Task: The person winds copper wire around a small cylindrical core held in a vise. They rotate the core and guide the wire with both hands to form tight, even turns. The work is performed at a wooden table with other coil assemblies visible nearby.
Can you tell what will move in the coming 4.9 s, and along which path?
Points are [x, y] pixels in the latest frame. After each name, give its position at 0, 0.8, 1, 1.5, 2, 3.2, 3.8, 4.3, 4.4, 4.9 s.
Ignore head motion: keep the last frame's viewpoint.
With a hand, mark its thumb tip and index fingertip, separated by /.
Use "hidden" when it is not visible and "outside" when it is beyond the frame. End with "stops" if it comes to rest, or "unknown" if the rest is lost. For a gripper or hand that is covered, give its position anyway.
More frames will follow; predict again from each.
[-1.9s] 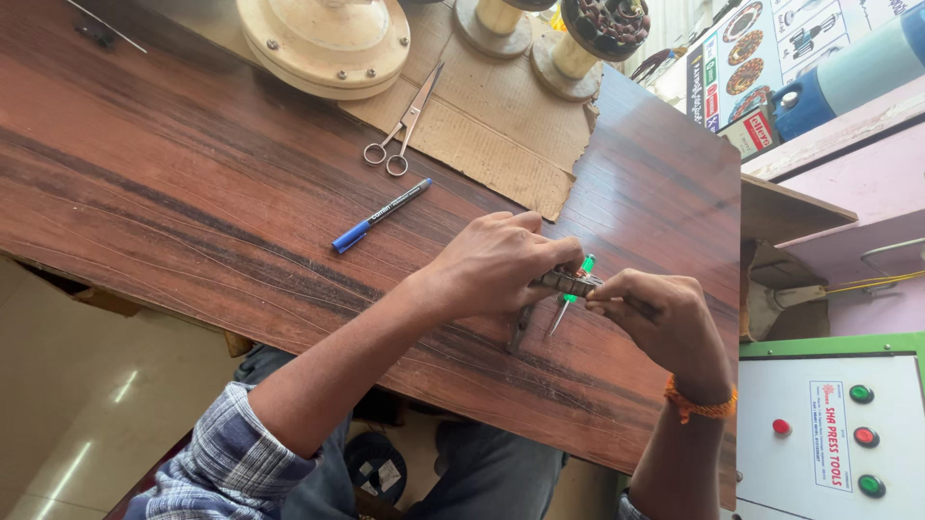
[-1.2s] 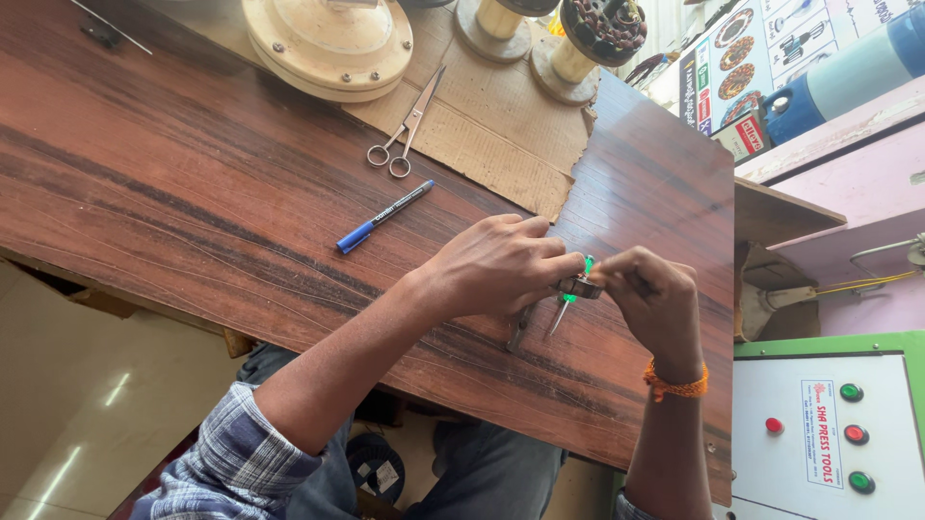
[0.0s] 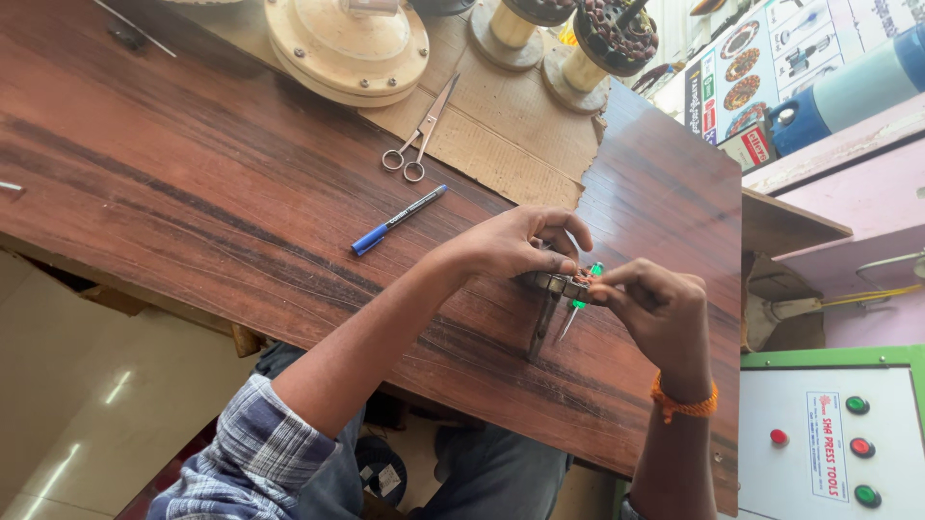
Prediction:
round metal stator core with copper windings: [554, 280] [572, 291] [572, 290] [571, 285] [572, 280] [557, 277] [569, 278] stops
left hand: [570, 274]/[585, 250] [562, 307]/[582, 273] [555, 305]/[588, 272] [559, 288]/[587, 267] [593, 307]/[593, 270] [580, 258]/[588, 236] [584, 276]/[594, 250] [573, 304]/[587, 273] [572, 303]/[589, 271] [571, 289]/[595, 273]
right hand: [596, 287]/[603, 282] [571, 359]/[567, 353] [581, 353]/[576, 340] [621, 272]/[625, 269] [603, 246]/[601, 244] [588, 283]/[591, 274] [574, 321]/[564, 305] [614, 315]/[603, 299] [616, 295]/[611, 285] [601, 260]/[596, 253]

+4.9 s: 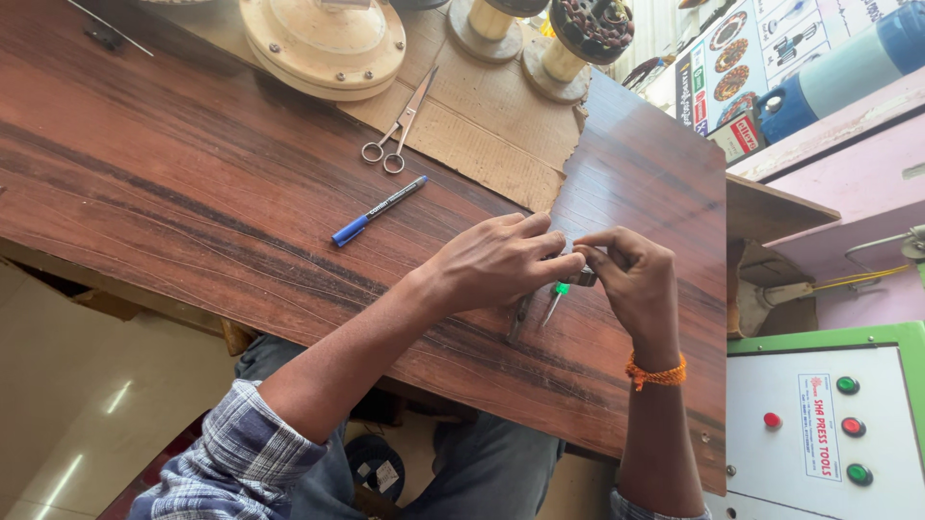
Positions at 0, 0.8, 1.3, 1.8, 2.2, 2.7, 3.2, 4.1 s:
left hand: [555, 275]/[578, 258] [569, 258]/[559, 241] [562, 255]/[566, 168] [563, 245]/[571, 226] [563, 233]/[566, 230] [563, 243]/[565, 232] [566, 246]/[566, 232] [551, 291]/[565, 257]
right hand: [585, 246]/[580, 239] [580, 235]/[580, 236] [575, 262]/[572, 257] [570, 267]/[571, 259] [571, 266]/[569, 255] [570, 280]/[573, 270] [570, 287]/[570, 278] [548, 303]/[545, 293]

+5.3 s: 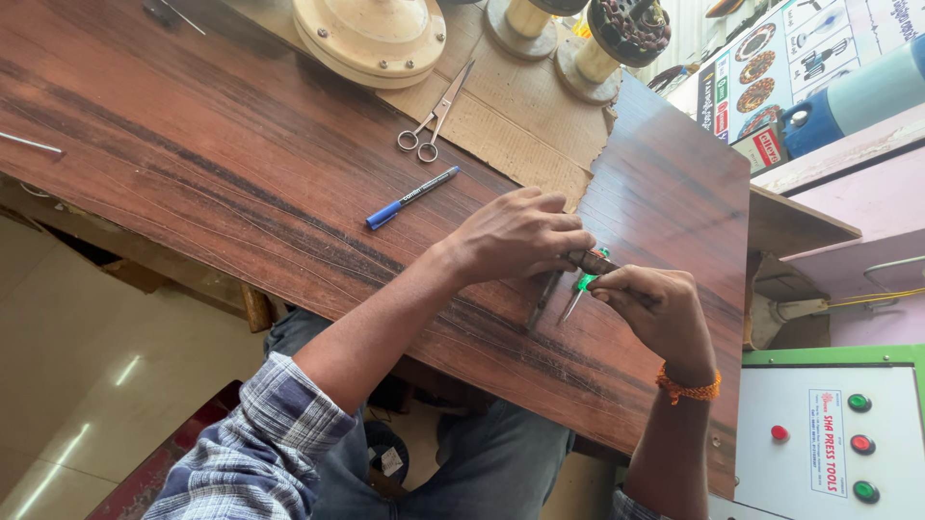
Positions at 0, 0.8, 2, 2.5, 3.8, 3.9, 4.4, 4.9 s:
left hand: [578, 274]/[589, 244] [582, 269]/[592, 240] [585, 221]/[591, 171] [574, 241]/[591, 224] [576, 274]/[597, 251] [579, 274]/[600, 249] [576, 277]/[590, 251] [586, 257]/[578, 225]
right hand: [597, 294]/[597, 283] [608, 236]/[611, 234] [603, 200]/[609, 201] [605, 260]/[601, 251] [619, 270]/[613, 262] [613, 269]/[611, 261] [602, 225]/[603, 224] [598, 235]/[599, 233]

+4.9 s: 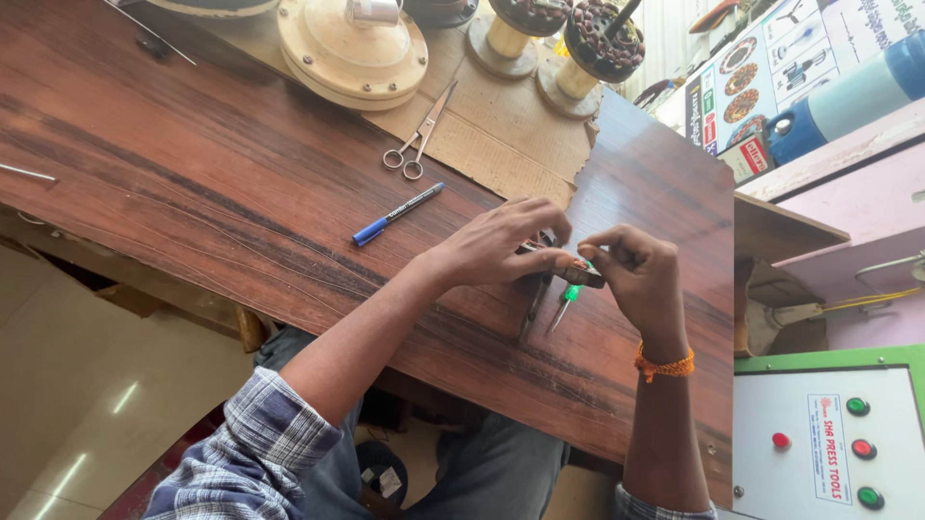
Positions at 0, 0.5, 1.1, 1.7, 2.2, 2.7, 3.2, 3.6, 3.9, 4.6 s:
left hand: [572, 267]/[565, 236] [568, 268]/[586, 218] [567, 266]/[574, 231] [563, 308]/[598, 236] [552, 209]/[563, 221] [579, 269]/[566, 258] [587, 266]/[575, 250] [573, 301]/[589, 265] [557, 293]/[578, 260] [562, 288]/[579, 260]
right hand: [585, 245]/[586, 243] [582, 265]/[581, 253] [580, 280]/[584, 266] [562, 305]/[563, 301] [565, 298]/[574, 291] [567, 300]/[585, 294] [572, 326]/[561, 322] [580, 340]/[568, 333] [609, 305]/[605, 295] [613, 270]/[610, 273]

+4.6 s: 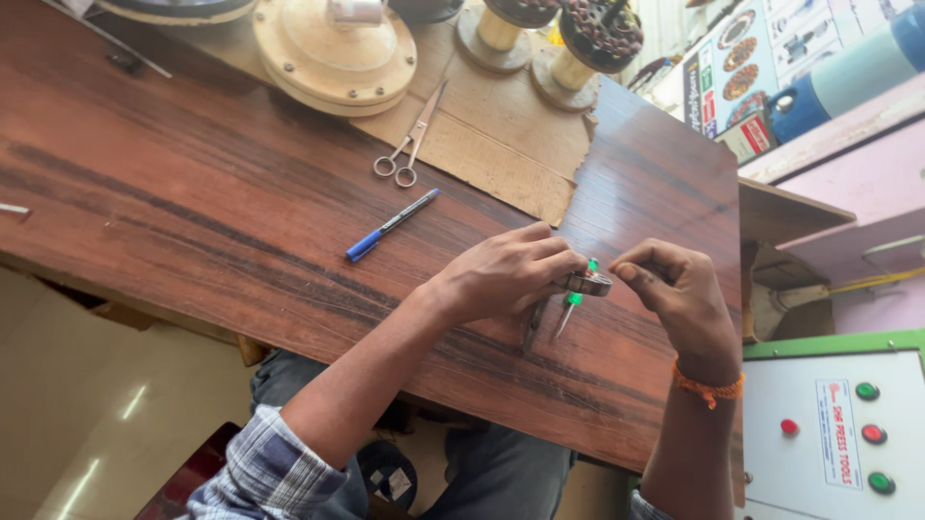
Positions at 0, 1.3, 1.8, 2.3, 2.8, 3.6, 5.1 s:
round metal stator core with copper windings: [569, 280] [537, 267] [532, 268] [554, 275] [550, 284] [559, 281] [543, 270]
left hand: [567, 292]/[582, 263] [547, 286]/[552, 177] [547, 283]/[564, 208] [542, 301]/[572, 244] [543, 297]/[562, 262] [541, 294]/[556, 261] [556, 270]/[566, 233]
right hand: [618, 271]/[615, 274] [568, 262]/[565, 255] [559, 284]/[557, 271] [561, 322]/[549, 318] [581, 292]/[585, 279] [586, 245]/[588, 243] [573, 275]/[567, 264]

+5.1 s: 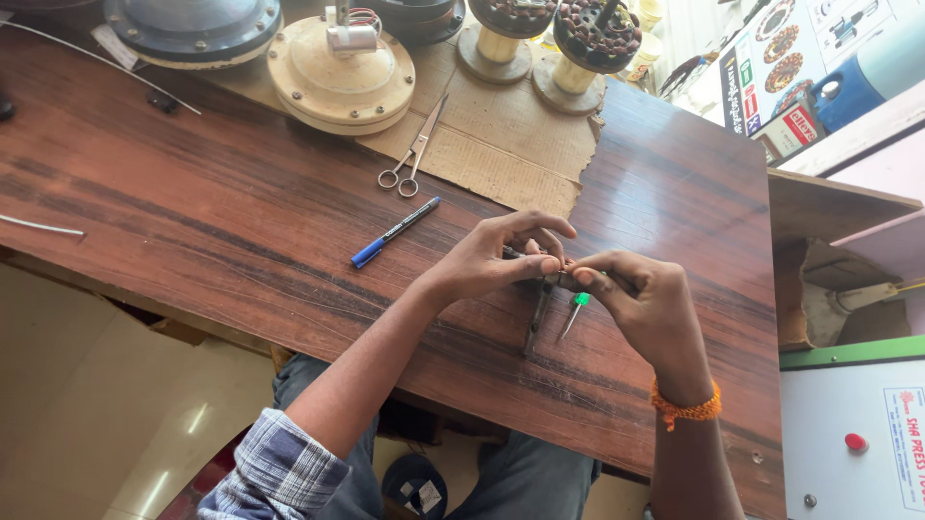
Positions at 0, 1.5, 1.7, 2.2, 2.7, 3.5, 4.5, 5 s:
round metal stator core with copper windings: [548, 270] [577, 276] [573, 276] [575, 277] [577, 279] [572, 278] [557, 273] [565, 274]
left hand: [559, 270]/[571, 233] [565, 287]/[580, 257] [573, 290]/[579, 258] [562, 282]/[579, 257] [553, 288]/[581, 259] [569, 282]/[573, 248] [564, 266]/[577, 236] [560, 302]/[587, 247]
right hand: [578, 274]/[572, 263] [599, 340]/[583, 306] [608, 340]/[598, 305] [621, 328]/[620, 322] [631, 272]/[632, 274] [591, 210]/[596, 214] [602, 291]/[601, 281] [577, 317]/[573, 320]

